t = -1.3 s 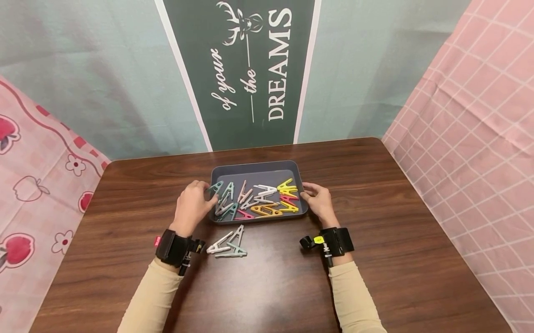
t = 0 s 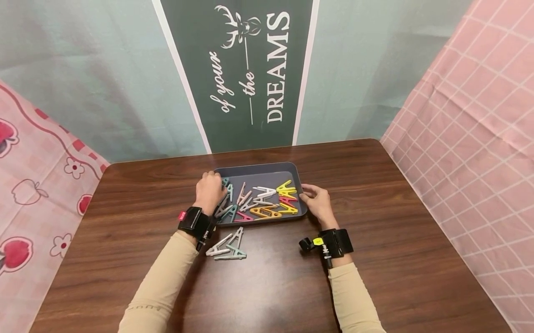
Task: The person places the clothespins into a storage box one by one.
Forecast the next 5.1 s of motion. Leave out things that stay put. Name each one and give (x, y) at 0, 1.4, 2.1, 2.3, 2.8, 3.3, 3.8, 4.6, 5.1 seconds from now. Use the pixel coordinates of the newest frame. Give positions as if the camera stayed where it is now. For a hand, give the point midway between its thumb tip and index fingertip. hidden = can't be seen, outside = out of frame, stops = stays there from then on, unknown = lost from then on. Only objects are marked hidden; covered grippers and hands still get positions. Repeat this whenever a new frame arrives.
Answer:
left hand: (224, 185) (226, 187) (227, 190) (230, 194) (232, 202) (235, 221) (228, 232) (216, 253) (217, 255)

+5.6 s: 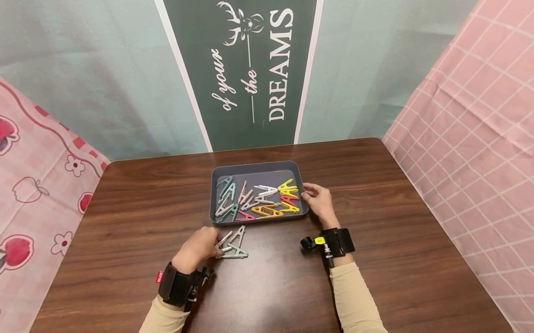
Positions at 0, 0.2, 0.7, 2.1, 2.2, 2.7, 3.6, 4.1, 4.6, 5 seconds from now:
white clothespin: (223, 244) (224, 244) (224, 242) (236, 222) (237, 219) (240, 205) (234, 187) (236, 182) (236, 176) (239, 174)
left hand: (221, 255) (223, 255) (220, 252) (240, 227) (241, 223) (242, 211) (236, 197) (238, 192) (240, 187) (243, 185)

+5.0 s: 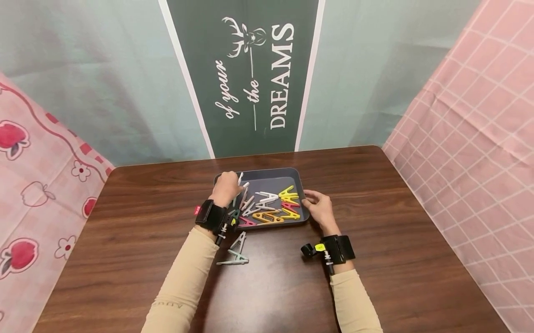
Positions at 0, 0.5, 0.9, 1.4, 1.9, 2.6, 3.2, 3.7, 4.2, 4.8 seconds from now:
white clothespin: (240, 179) (240, 179) hidden hidden hidden (241, 191) stops
left hand: (244, 191) (246, 190) (246, 187) (247, 189) (246, 189) (242, 194) (231, 219) (235, 223) (239, 234) (245, 247)

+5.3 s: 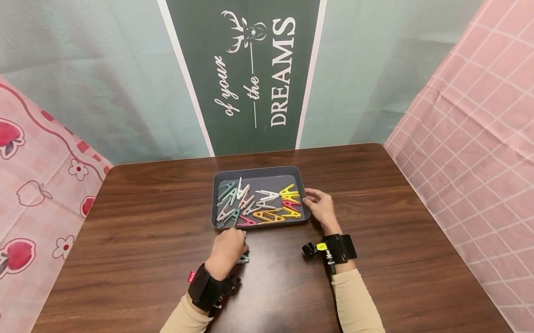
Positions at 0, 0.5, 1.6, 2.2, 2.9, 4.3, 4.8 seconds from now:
gray clothespin: (245, 237) (252, 239) (255, 241) (255, 232) (252, 213) (254, 191) (258, 186)
left hand: (245, 250) (250, 248) (255, 248) (259, 235) (254, 219) (257, 194) (261, 187)

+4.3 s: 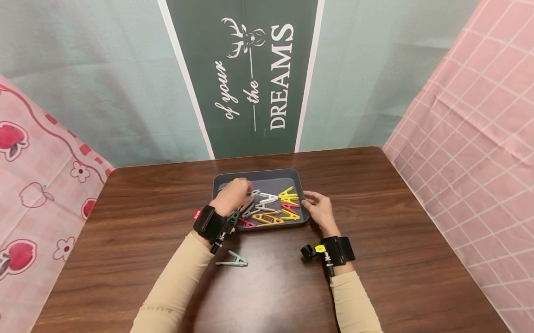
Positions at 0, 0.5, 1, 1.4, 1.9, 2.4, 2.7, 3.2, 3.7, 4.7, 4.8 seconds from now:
gray clothespin: (254, 193) (257, 188) stops
left hand: (256, 196) (260, 189) (263, 187) (264, 187) (266, 190) (263, 190) (262, 187) (263, 187) (269, 194) (259, 228) (257, 231)

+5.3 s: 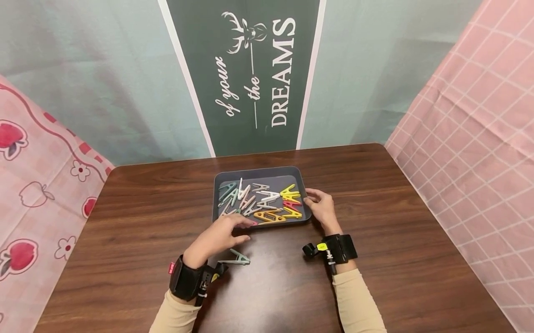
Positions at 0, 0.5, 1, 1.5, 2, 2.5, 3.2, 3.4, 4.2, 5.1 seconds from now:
mint green clothespin: (238, 259) (238, 259) (243, 261) (243, 259) (249, 252) (248, 251) (252, 251) (257, 250) (269, 228) (276, 199)
left hand: (255, 235) (246, 250) (241, 263) (241, 261) (247, 259) (245, 260) (249, 258) (256, 256) (272, 231) (280, 202)

